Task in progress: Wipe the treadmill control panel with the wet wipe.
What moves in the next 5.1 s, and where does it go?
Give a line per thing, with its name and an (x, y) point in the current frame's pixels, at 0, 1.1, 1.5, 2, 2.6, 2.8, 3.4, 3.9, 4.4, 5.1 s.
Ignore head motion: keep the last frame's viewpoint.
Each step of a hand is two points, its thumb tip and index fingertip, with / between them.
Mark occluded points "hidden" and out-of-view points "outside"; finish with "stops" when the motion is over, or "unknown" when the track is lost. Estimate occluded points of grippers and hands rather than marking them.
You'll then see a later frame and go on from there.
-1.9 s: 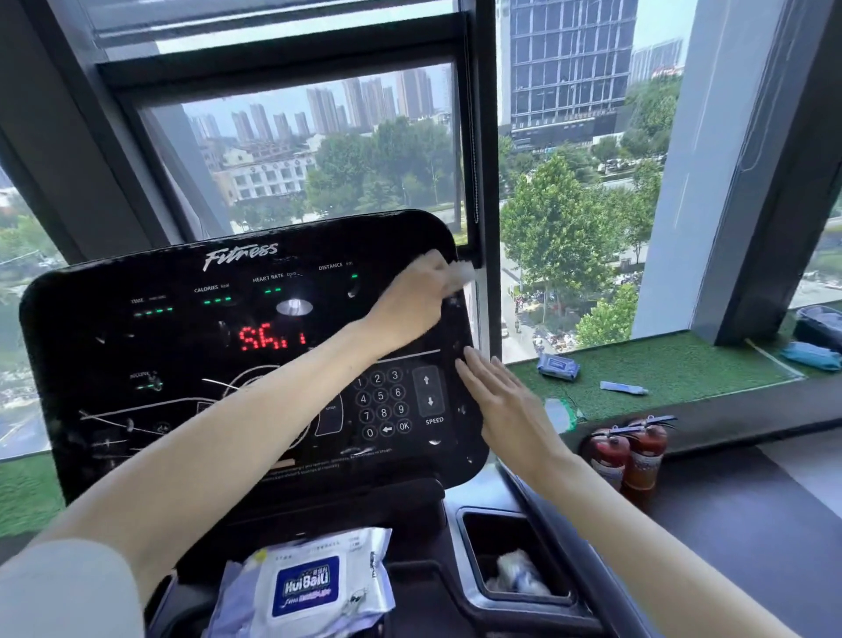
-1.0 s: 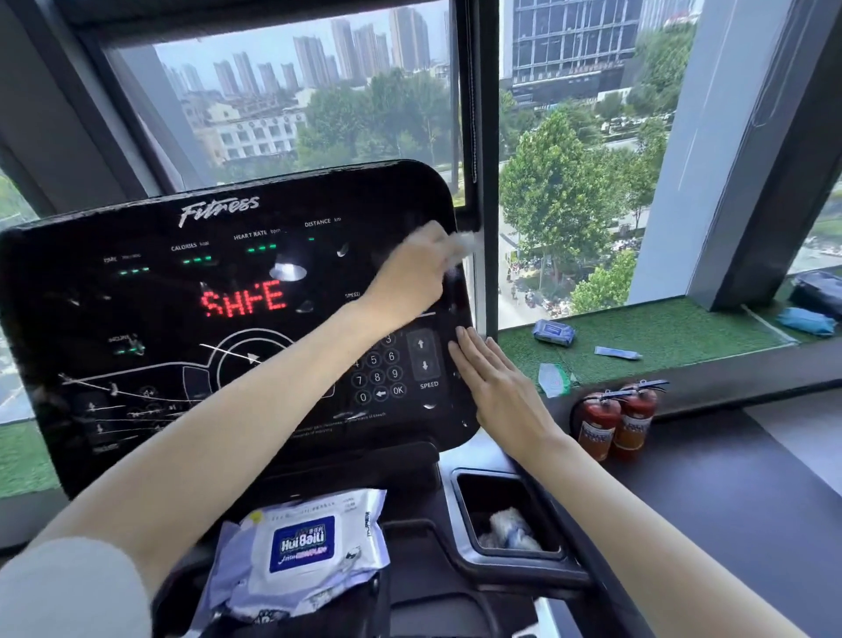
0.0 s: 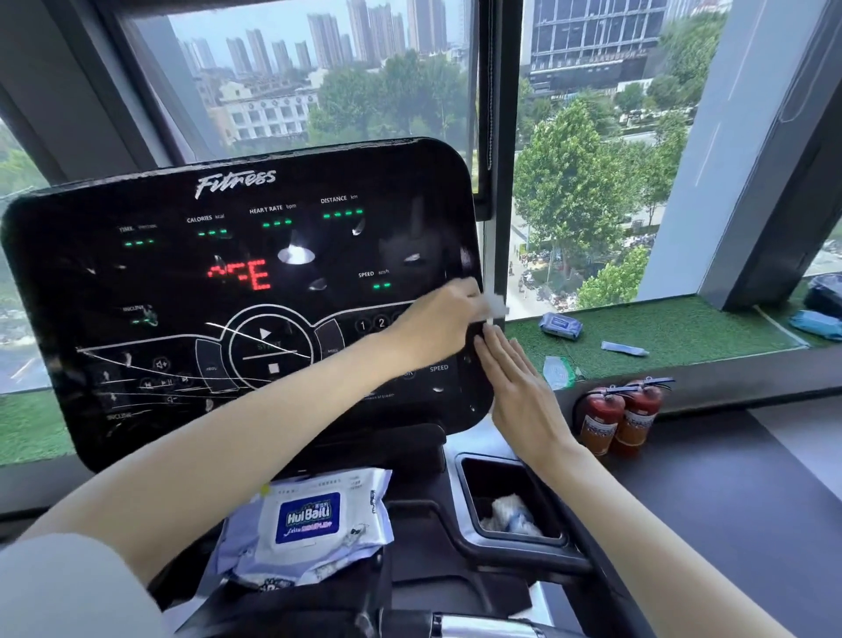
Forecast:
folded white wet wipe: (492, 306) (496, 303) (479, 277) (499, 366) (491, 400) (466, 402) (469, 421) (459, 421) (373, 422) (178, 447)
left hand: (462, 310)/(501, 306) (459, 312)/(496, 303) (456, 294)/(483, 282) (458, 377)/(496, 367) (452, 396)/(485, 403) (422, 394)/(454, 400) (420, 415)/(448, 423) (421, 414)/(453, 418) (342, 426)/(365, 430) (136, 456)/(171, 458)
right hand: (513, 392)/(484, 336) (517, 431)/(483, 367) (518, 427)/(481, 363) (522, 363)/(523, 347) (539, 343)/(518, 338) (526, 349)/(514, 337) (518, 353)/(510, 343) (509, 363)/(504, 352) (415, 427)/(400, 395) (214, 467)/(195, 444)

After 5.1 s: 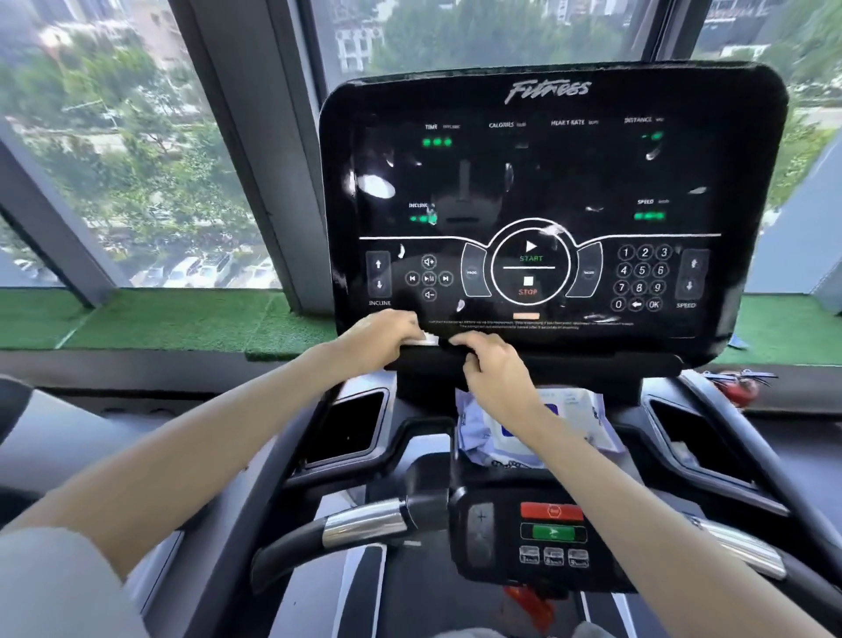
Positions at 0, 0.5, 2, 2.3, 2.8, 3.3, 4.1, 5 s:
folded white wet wipe: (422, 339) (338, 336) (424, 196) (340, 117) (342, 119) (375, 126) (436, 143) (436, 135)
left hand: (389, 340)/(414, 348) (315, 339)/(329, 339) (429, 193)/(433, 171) (340, 122)/(350, 114) (356, 142)/(349, 103) (374, 156)/(380, 115) (434, 164)/(444, 135) (422, 158)/(437, 135)
right hand: (476, 359)/(453, 338) (413, 358)/(393, 341) (430, 192)/(433, 188) (465, 212)/(454, 172) (491, 225)/(472, 164) (492, 223)/(471, 162) (490, 238)/(469, 164) (494, 234)/(467, 171)

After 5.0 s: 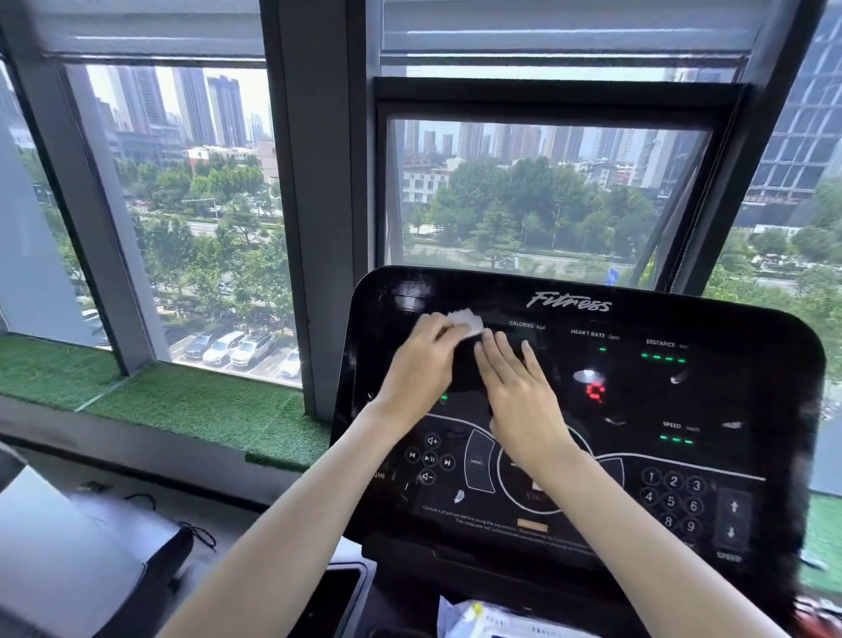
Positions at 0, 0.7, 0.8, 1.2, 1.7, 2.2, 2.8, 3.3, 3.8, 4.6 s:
folded white wet wipe: (463, 322) (440, 297) (442, 296) (511, 320) (453, 303) (565, 336) (566, 320) (559, 311) (645, 361) (693, 388)
left hand: (447, 340)/(464, 323) (441, 323)/(449, 302) (450, 327)/(452, 301) (507, 345)/(520, 320) (459, 336)/(461, 305) (548, 358)/(570, 334) (563, 346)/(578, 321) (549, 336)/(566, 313) (614, 366)/(639, 362) (662, 391)/(695, 393)
right hand: (511, 424)/(490, 357) (599, 454)/(580, 377) (600, 455)/(581, 376) (600, 457)/(581, 380) (596, 460)/(580, 378) (596, 454)/(579, 380) (605, 430)/(589, 357) (682, 475)/(660, 401) (675, 486)/(658, 410) (700, 519)/(689, 437)

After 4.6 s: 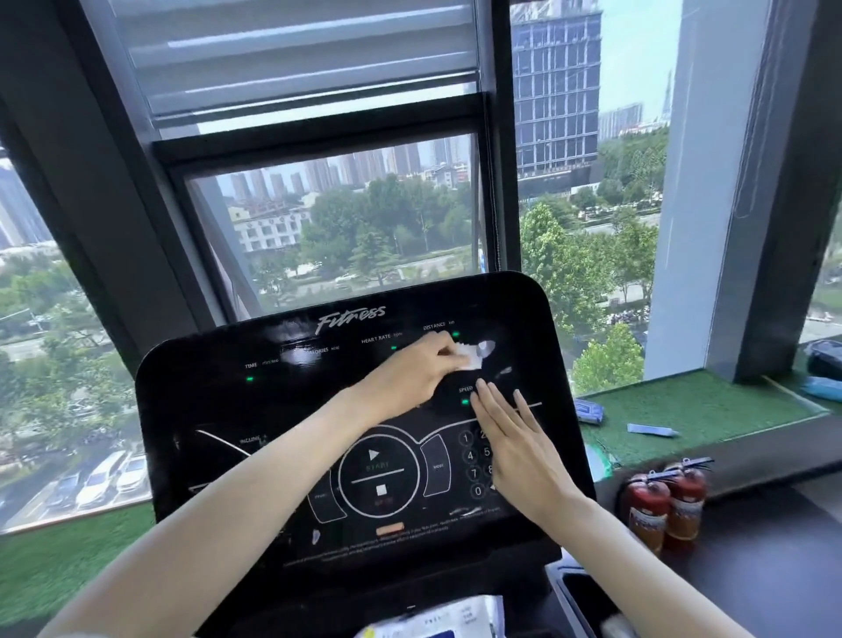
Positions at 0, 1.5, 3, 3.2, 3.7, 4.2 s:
folded white wet wipe: (466, 357) (490, 305) (500, 360) (520, 410) (427, 351) (467, 422)
left hand: (445, 368)/(469, 360) (475, 319)/(493, 313) (477, 381)/(502, 363) (486, 422)/(523, 412) (416, 379)/(432, 357) (434, 441)/(466, 420)
right hand: (507, 459)/(480, 397) (510, 465)/(481, 398) (552, 496)/(533, 442) (554, 493)/(534, 439) (532, 480)/(512, 416) (519, 484)/(504, 421)

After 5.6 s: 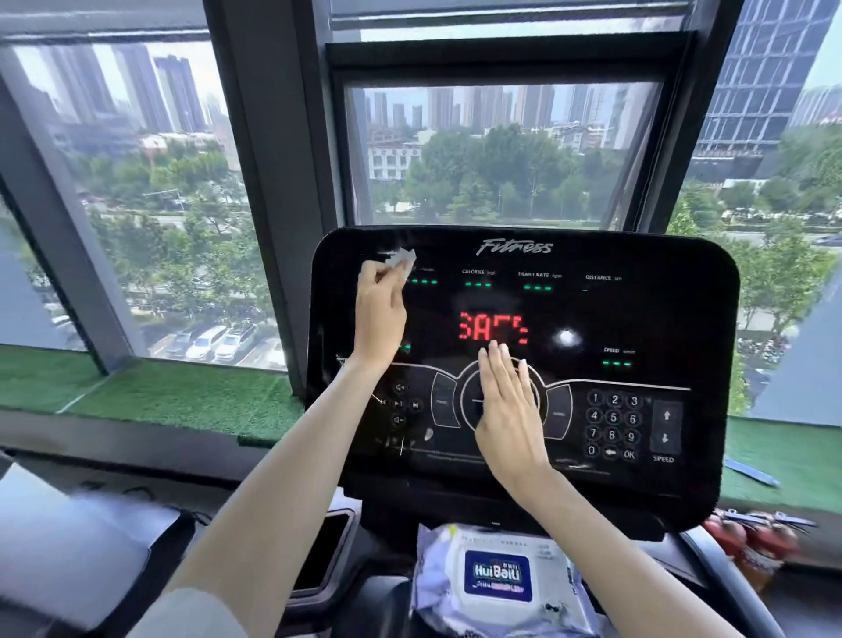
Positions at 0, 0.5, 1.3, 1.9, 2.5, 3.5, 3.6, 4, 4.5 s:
folded white wet wipe: (401, 260) (341, 281) (396, 314) (410, 332) (427, 324) (452, 318) (426, 292) (416, 277) (510, 331)
left hand: (396, 282)/(408, 263) (341, 314)/(348, 278) (378, 337)/(396, 307) (394, 355)/(410, 323) (408, 347)/(426, 315) (427, 332)/(452, 312) (408, 311)/(426, 289) (407, 305)/(418, 277) (481, 348)/(510, 326)
right hand: (503, 417)/(489, 354) (476, 427)/(459, 366) (473, 417)/(460, 365) (468, 415)/(457, 362) (465, 419)/(457, 362) (464, 406)/(458, 359) (469, 413)/(456, 361) (517, 429)/(498, 361) (558, 456)/(545, 393)

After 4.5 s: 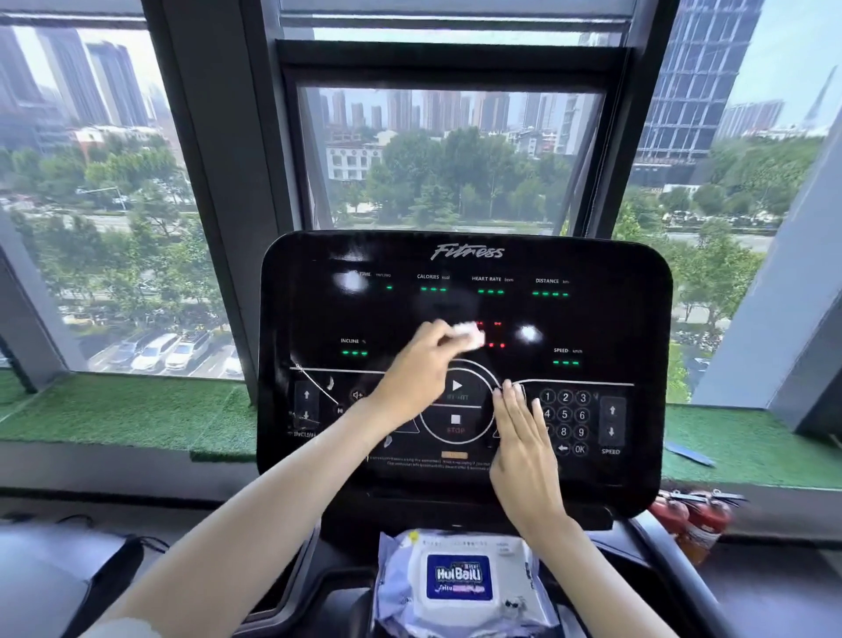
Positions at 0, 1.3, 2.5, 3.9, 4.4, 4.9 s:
folded white wet wipe: (467, 335) (404, 336) (390, 372) (337, 407) (315, 394) (313, 401)
left hand: (439, 353)/(467, 331) (387, 368)/(406, 336) (363, 389)/(389, 368) (318, 427)/(337, 405) (301, 418)/(310, 396) (306, 429)/(313, 418)
right hand: (516, 456)/(502, 395) (513, 449)/(504, 396) (418, 539)/(403, 458) (413, 520)/(403, 466) stops

